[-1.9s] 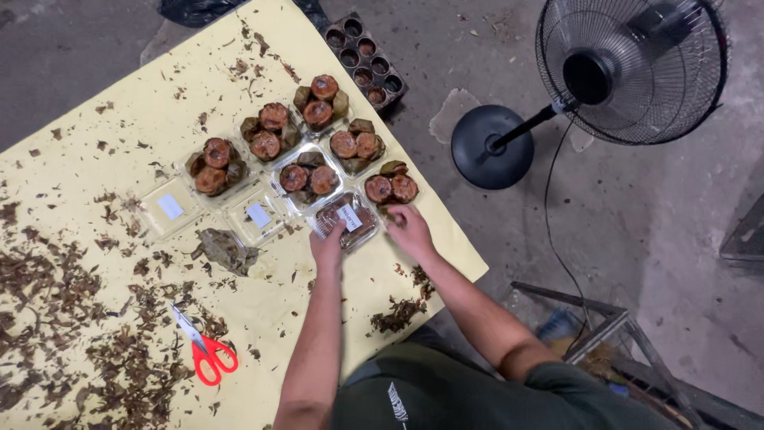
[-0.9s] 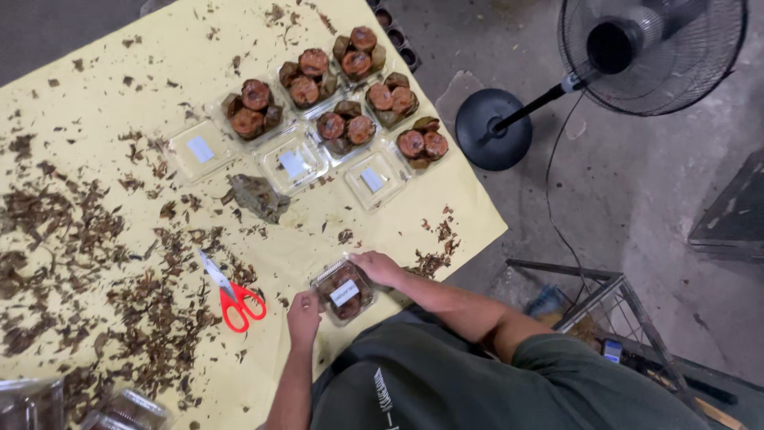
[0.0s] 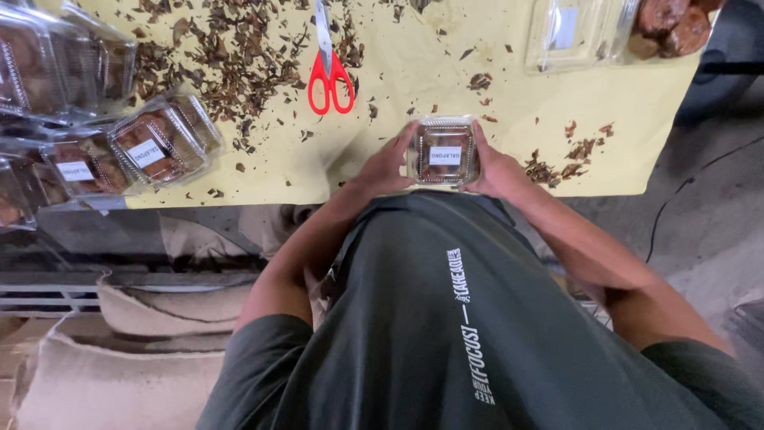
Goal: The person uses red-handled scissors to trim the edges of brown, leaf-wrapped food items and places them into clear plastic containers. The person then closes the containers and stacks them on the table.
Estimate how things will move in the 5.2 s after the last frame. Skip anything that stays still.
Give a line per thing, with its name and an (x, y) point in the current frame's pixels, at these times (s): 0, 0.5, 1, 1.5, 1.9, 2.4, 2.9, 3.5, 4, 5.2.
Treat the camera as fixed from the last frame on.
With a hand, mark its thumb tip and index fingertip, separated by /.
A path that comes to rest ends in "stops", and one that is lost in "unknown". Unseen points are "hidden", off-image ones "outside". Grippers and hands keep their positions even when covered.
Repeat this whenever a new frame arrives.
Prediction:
clear plastic container of cakes: (444, 153) (413, 144) (196, 42) (78, 20) stops
clear plastic container of cakes: (663, 26) (663, 26) (663, 26) outside (595, 17) (595, 17) (595, 17) (596, 47) (580, 60) (517, 22)
left hand: (411, 181)/(412, 120) (395, 171)/(382, 122) (191, 61)/(216, 55) (405, 25)/(406, 13) (485, 8)/outside outside (581, 1)/outside (493, 71)/(498, 51) (489, 105)/(491, 88) (576, 106)/(576, 98)
right hand: (464, 189)/(478, 122) (435, 160)/(436, 113) (440, 4)/outside (525, 54)/(536, 26) (534, 114)/(546, 92) (582, 221)/(586, 213) (633, 219)/(634, 207) (596, 101)/(630, 83) (587, 99)/(601, 73) (547, 126)/(549, 114)

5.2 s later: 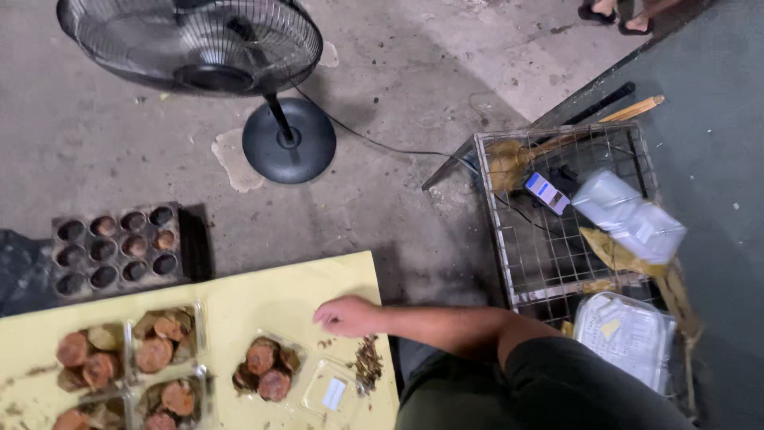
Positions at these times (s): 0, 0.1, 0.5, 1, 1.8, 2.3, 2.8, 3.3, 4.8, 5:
red-handled scissors: hidden hidden (311, 372) (305, 311) outside outside outside outside outside (249, 410)
brown leaf-wrapped cake: hidden hidden (157, 379) (202, 367) outside outside outside outside outside outside
left hand: (314, 300)/(307, 299) (308, 326)/(301, 326) (253, 393)/(245, 391) (215, 362)/(199, 364) outside outside outside outside outside outside
right hand: (325, 329)/(317, 322) (307, 386)/(296, 381) (296, 390)/(279, 372) (302, 354)/(303, 335) outside outside outside outside outside outside

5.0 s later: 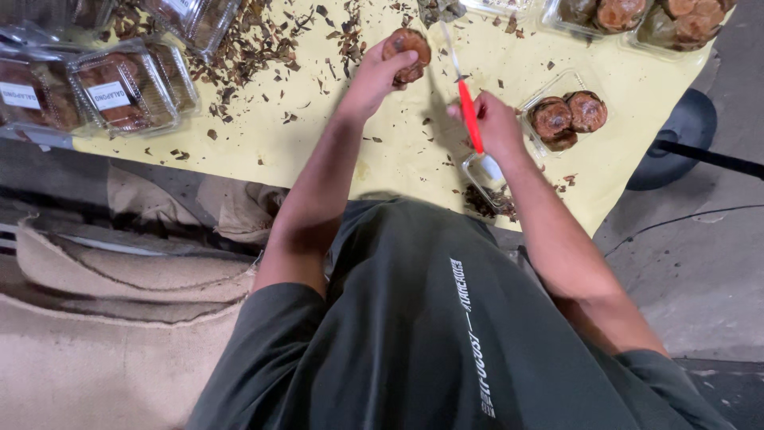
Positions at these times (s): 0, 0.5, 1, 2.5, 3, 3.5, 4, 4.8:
red-handled scissors: (464, 91) (463, 38) stops
clear plastic container of cakes: (565, 117) (565, 117) (564, 106) (589, 104) (607, 103) (580, 104) (593, 116) (593, 138)
brown leaf-wrapped cake: (406, 55) (521, 101) (564, 83) (569, 83) (569, 83) hidden hidden hidden
left hand: (414, 57)/(415, 43) (531, 99)/(523, 81) (546, 112)/(557, 71) (499, 129)/(532, 120) (527, 150)/(535, 144) (577, 65)/(585, 48) (543, 117)/(581, 73) (552, 155)/(554, 94)
right hand: (449, 111)/(475, 117) (536, 103)/(541, 91) (605, 85)/(596, 66) (560, 218)/(554, 186) (557, 200)/(553, 190) (622, 110)/(625, 102) (583, 155)/(617, 111) (576, 181)/(606, 123)

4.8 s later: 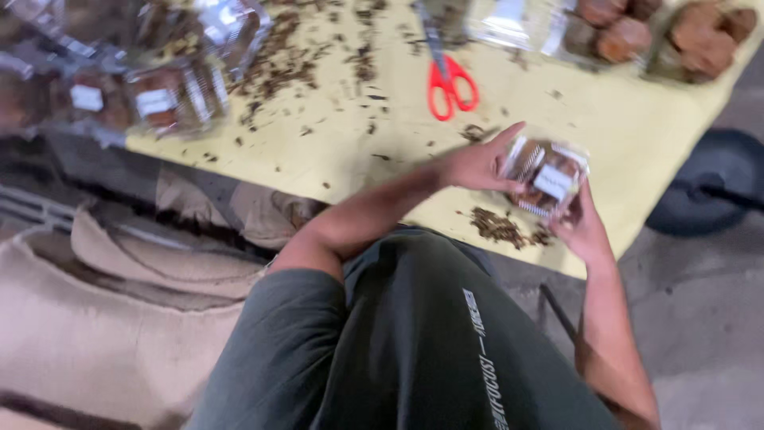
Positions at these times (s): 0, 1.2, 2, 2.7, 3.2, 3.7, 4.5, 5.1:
clear plastic container of cakes: (544, 177) outside (218, 20) stops
clear plastic container of cakes: hidden hidden outside outside outside outside outside (491, 95)
left hand: (509, 190)/(517, 131) (212, 35)/(244, 55) outside outside outside outside outside (441, 107)/(450, 86)
right hand: (542, 217)/(573, 161) (485, 25)/outside outside outside outside outside outside (513, 106)/(530, 63)

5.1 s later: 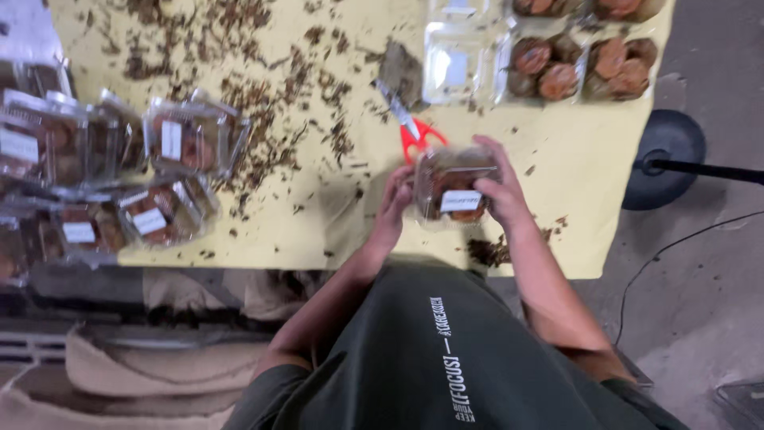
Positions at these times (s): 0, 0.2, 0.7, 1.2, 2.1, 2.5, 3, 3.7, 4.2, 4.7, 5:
clear plastic container of cakes: (455, 188) (409, 234) (404, 243) (408, 260) (128, 237) (92, 230) stops
clear plastic container of cakes: (544, 67) (544, 67) (544, 67) (544, 67) (544, 67) (544, 67) (508, 30) (532, 30) (504, 54) (378, 203) (363, 238)
left hand: (409, 188)/(411, 164) (380, 208)/(387, 202) (375, 231)/(370, 219) (395, 287)/(374, 235) (127, 244)/(104, 232) (186, 201)/(175, 201) (452, 42)/(457, 48) (483, 47)/(466, 47) (469, 72)/(467, 63) (372, 211)/(358, 179) (370, 237)/(342, 215)
right hand: (473, 182)/(476, 138) (419, 217)/(425, 194) (433, 221)/(435, 215) (448, 270)/(430, 219) (192, 244)/(161, 206) (424, 93)/(438, 54) (510, 69)/(517, 70) (560, 61)/(557, 60) (522, 127)/(525, 106) (403, 183)/(402, 162) (381, 218)/(390, 194)

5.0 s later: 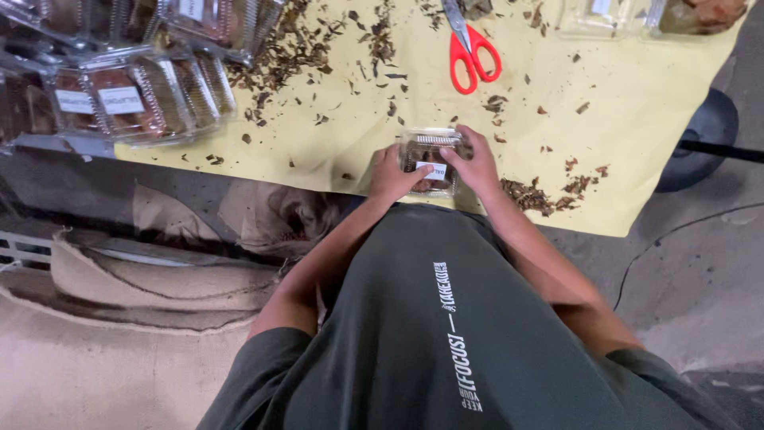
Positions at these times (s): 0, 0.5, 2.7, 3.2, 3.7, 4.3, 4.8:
clear plastic container of cakes: (430, 165) (436, 176) outside stops
clear plastic container of cakes: (700, 14) (700, 14) (700, 14) (629, 36) (575, 87) (583, 118) (582, 118)
left hand: (429, 170)/(399, 144) (427, 170)/(402, 147) (239, 74)/(195, 70) (568, 89)/(588, 14) (585, 50)/(567, 28) (560, 136)/(584, 82) (566, 141)/(590, 70)
right hand: (444, 151)/(459, 127) (466, 142)/(462, 151) outside (614, 90)/(641, 55) (642, 64)/(635, 51) (632, 127)/(655, 72) (611, 153)/(649, 82)

